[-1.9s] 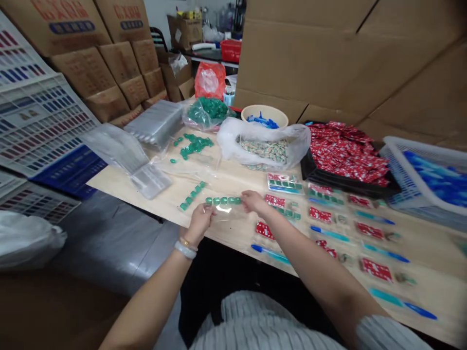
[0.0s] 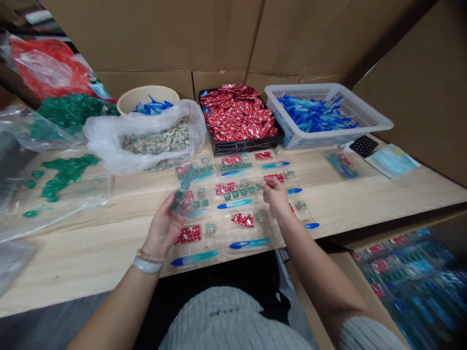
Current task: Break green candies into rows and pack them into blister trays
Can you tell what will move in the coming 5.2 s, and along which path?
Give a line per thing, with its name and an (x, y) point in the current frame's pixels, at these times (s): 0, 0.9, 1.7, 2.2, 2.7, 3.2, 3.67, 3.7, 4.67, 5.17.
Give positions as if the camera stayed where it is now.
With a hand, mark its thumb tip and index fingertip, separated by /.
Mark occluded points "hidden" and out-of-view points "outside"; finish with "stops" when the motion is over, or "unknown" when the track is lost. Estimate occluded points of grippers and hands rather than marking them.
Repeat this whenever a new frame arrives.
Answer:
clear blister tray with a row of green candies: (185, 187) (231, 208) (257, 238) (268, 240) (251, 219) (251, 217) (250, 217) (250, 219) (237, 219) (234, 225)
left hand: (177, 198)/(179, 192) (211, 209)/(218, 207) (241, 231)/(242, 215) (249, 225)/(254, 219) (256, 248)/(251, 225) (251, 243)/(245, 223) (248, 241)/(242, 226) (242, 237)/(238, 224) (223, 212)/(234, 208) (231, 222)/(236, 220)
right hand: (261, 183)/(264, 179) (247, 198)/(246, 195) (272, 257)/(272, 267) (295, 218)/(289, 222) (267, 204)/(264, 214) (268, 203)/(265, 212) (266, 204)/(263, 214) (266, 204)/(263, 214) (262, 202)/(256, 208) (255, 204)/(254, 211)

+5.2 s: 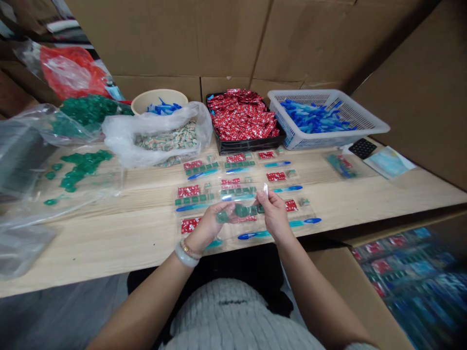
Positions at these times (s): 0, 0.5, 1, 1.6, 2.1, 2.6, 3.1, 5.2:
clear blister tray with a row of green candies: (241, 210) (239, 214) (241, 215) (255, 228) (253, 228) (249, 225) hidden hidden
small stack of clear blister trays: (23, 252) (23, 252) (23, 252) (23, 252) (23, 252) (23, 252) outside (4, 277)
left hand: (237, 207)/(242, 207) (226, 202)/(238, 201) (220, 208)/(232, 213) (237, 229)/(235, 217) (228, 244)/(230, 224) (188, 239)/(184, 231) (23, 241)/(42, 244) outside
right hand: (260, 192)/(258, 200) (261, 196)/(259, 203) (264, 195)/(265, 204) (272, 211)/(278, 208) (270, 234)/(272, 226) (257, 224)/(269, 212) (124, 197)/(125, 197) outside

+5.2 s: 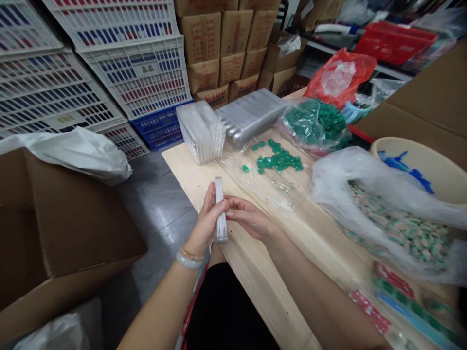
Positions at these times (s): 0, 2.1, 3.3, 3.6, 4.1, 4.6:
small stack of clear blister trays: (220, 209) (220, 205) (208, 199) (205, 201) (206, 205) (233, 224)
empty clear blister tray: hidden hidden hidden hidden (230, 204) (309, 233)
left hand: (224, 199)/(213, 183) (229, 197)/(211, 179) (211, 188)/(222, 186) (213, 186)/(222, 190) (204, 190)/(217, 187) (235, 213)/(240, 203)
right hand: (226, 214)/(227, 211) (227, 210)/(229, 214) (211, 206)/(215, 206) (208, 208)/(212, 211) (242, 206)/(247, 208) (309, 247)/(309, 243)

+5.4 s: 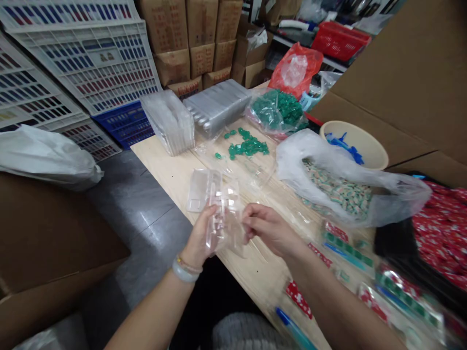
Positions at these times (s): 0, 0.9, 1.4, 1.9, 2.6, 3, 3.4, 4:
small stack of clear blister trays: (215, 214) (204, 192) (183, 199) (185, 189) (182, 186) (165, 181) (183, 176) (197, 183)
empty clear blister tray: (233, 220) (249, 245) hidden hidden hidden (262, 239) stops
empty clear blister tray: hidden hidden hidden hidden hidden (242, 202) (283, 206) hidden
left hand: (215, 206)/(219, 197) (200, 196)/(192, 185) (175, 194)/(171, 188) unknown
right hand: (248, 223)/(253, 227) (237, 248)/(241, 224) (192, 192)/(189, 189) (188, 177)/(192, 181) (188, 178)/(194, 180) (251, 226)/(250, 231) (305, 223)/(301, 224) (191, 168)/(195, 172)

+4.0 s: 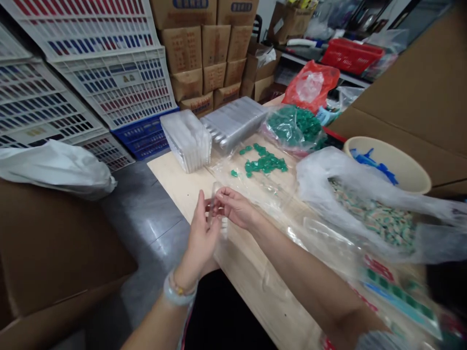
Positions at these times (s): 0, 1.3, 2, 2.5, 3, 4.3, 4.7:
small stack of clear blister trays: (220, 211) (214, 210) (196, 202) (220, 218) (217, 216) (216, 213) (238, 225)
left hand: (218, 215)/(211, 191) (220, 209)/(215, 196) (186, 199)/(182, 193) (216, 209)/(212, 196) (222, 206)/(215, 195) (220, 207)/(214, 194) (244, 214)/(235, 200)
right hand: (215, 195)/(217, 198) (214, 202)/(218, 203) (326, 245)/(327, 249) (216, 213)/(209, 208) (219, 219)/(216, 214) (349, 245)/(345, 247) (238, 226)/(237, 226)

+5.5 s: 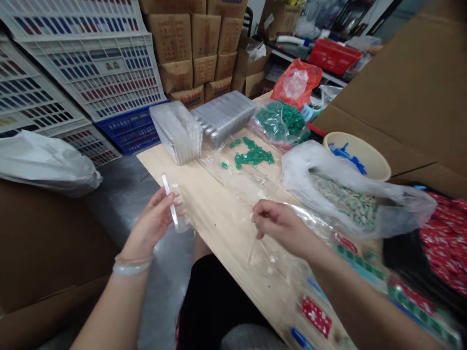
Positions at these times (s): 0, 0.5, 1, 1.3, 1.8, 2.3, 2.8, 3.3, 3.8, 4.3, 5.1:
small stack of clear blister trays: (174, 203) (186, 213) (193, 214) (184, 206) (177, 211) (190, 192) hidden hidden hidden hidden hidden
empty clear blister tray: hidden hidden hidden (206, 211) (198, 211) (324, 224) hidden hidden hidden hidden hidden
green candy: hidden hidden hidden hidden hidden hidden hidden hidden hidden (238, 160) (236, 193)
left hand: (183, 195)/(179, 187) (190, 203)/(189, 187) (195, 208)/(193, 190) (185, 204)/(182, 188) (179, 196)/(176, 182) (187, 182)/(176, 174) (342, 183)/(328, 174) (334, 186)/(316, 171) (233, 165)/(231, 161) (229, 162)/(230, 160) (231, 155)/(230, 156)
right hand: (240, 220)/(243, 222) (185, 215)/(192, 213) (189, 223)/(194, 222) (211, 210)/(215, 210) (192, 215)/(199, 219) (360, 235)/(352, 236) (362, 257)/(355, 254) (388, 234)/(390, 233) (292, 180)/(287, 181) (238, 164)/(236, 163) (235, 192)/(233, 190)

